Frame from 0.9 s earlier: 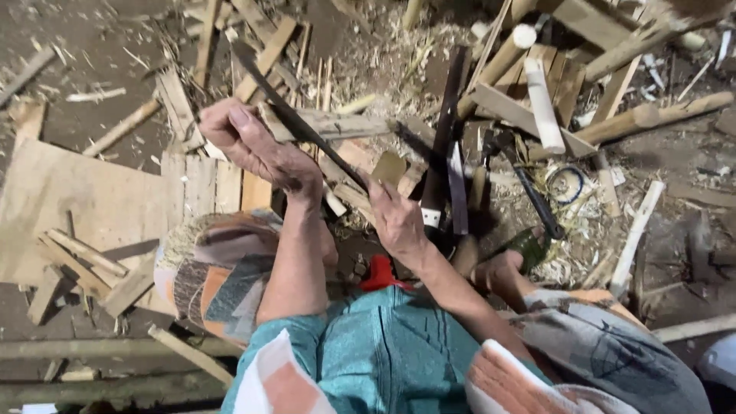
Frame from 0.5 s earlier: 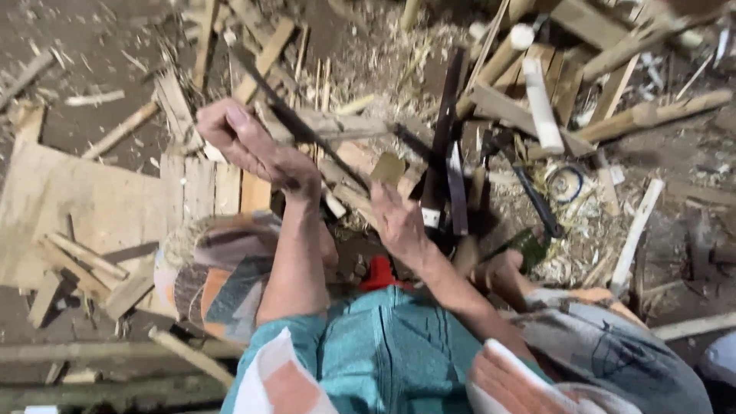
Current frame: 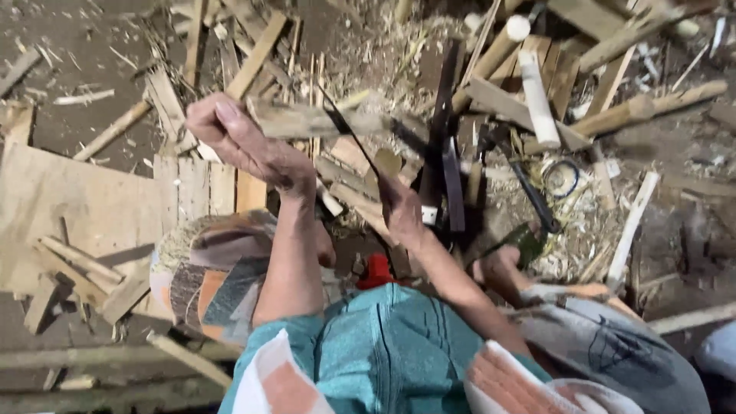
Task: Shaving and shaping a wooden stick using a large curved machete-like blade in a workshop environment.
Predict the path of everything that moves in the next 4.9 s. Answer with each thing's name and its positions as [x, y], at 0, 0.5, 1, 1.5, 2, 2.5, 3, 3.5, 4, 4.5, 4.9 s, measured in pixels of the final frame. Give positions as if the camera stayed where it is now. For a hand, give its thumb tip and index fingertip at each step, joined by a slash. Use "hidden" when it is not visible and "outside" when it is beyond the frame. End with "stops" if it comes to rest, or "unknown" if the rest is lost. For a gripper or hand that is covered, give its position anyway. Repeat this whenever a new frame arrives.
flat tapered wooden stick: [308, 122] [305, 115] [319, 116] [312, 118] [311, 127] [318, 119] [312, 117] [315, 116] stops
dark curved machete: [357, 143] [368, 127] [358, 132] [350, 126] [328, 131] [366, 130] [376, 122] [363, 132] [372, 128] [394, 133] [398, 134]
left hand: [216, 106]/[237, 103] [221, 105]/[237, 95] [224, 114]/[254, 101] [209, 109]/[243, 110] [203, 107]/[243, 103] [214, 103]/[258, 101] [209, 105]/[254, 104] [224, 104]/[251, 98] [216, 112]/[257, 93] stops
right hand: [378, 186]/[368, 177] [389, 183]/[381, 165] [382, 185]/[369, 167] [390, 196]/[377, 177] [389, 201]/[380, 174] [389, 186]/[379, 163] [396, 189]/[387, 174] [386, 186]/[377, 170] [393, 183]/[384, 165] [401, 185]/[402, 172] [410, 180]/[407, 178]

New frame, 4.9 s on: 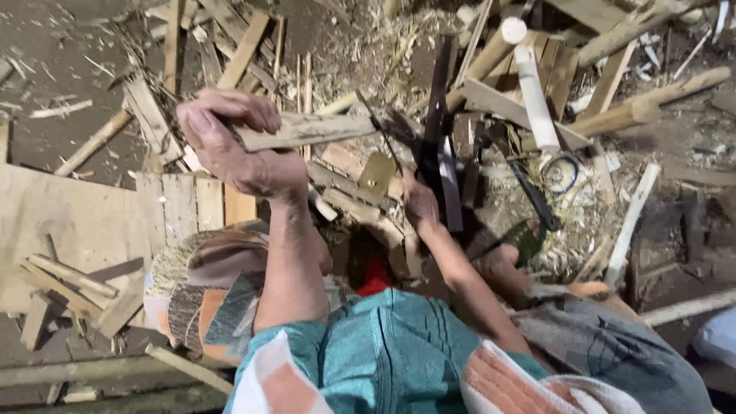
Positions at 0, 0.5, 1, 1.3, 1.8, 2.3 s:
flat tapered wooden stick: [304, 130] [236, 176] [208, 269] [235, 331] [334, 267] [322, 243]
dark curved machete: [386, 143] [436, 164] [438, 187] [433, 214] stops
left hand: [189, 126]/[236, 111] [27, 230]/[79, 209] outside/[1, 323] [12, 349]/[72, 340] [197, 281]/[262, 291] [124, 264]/[184, 264]
right hand: [401, 182]/[398, 179] [441, 185]/[444, 172] [453, 199]/[452, 194] [462, 193]/[460, 194] [382, 230]/[380, 212] [448, 166]/[442, 177]

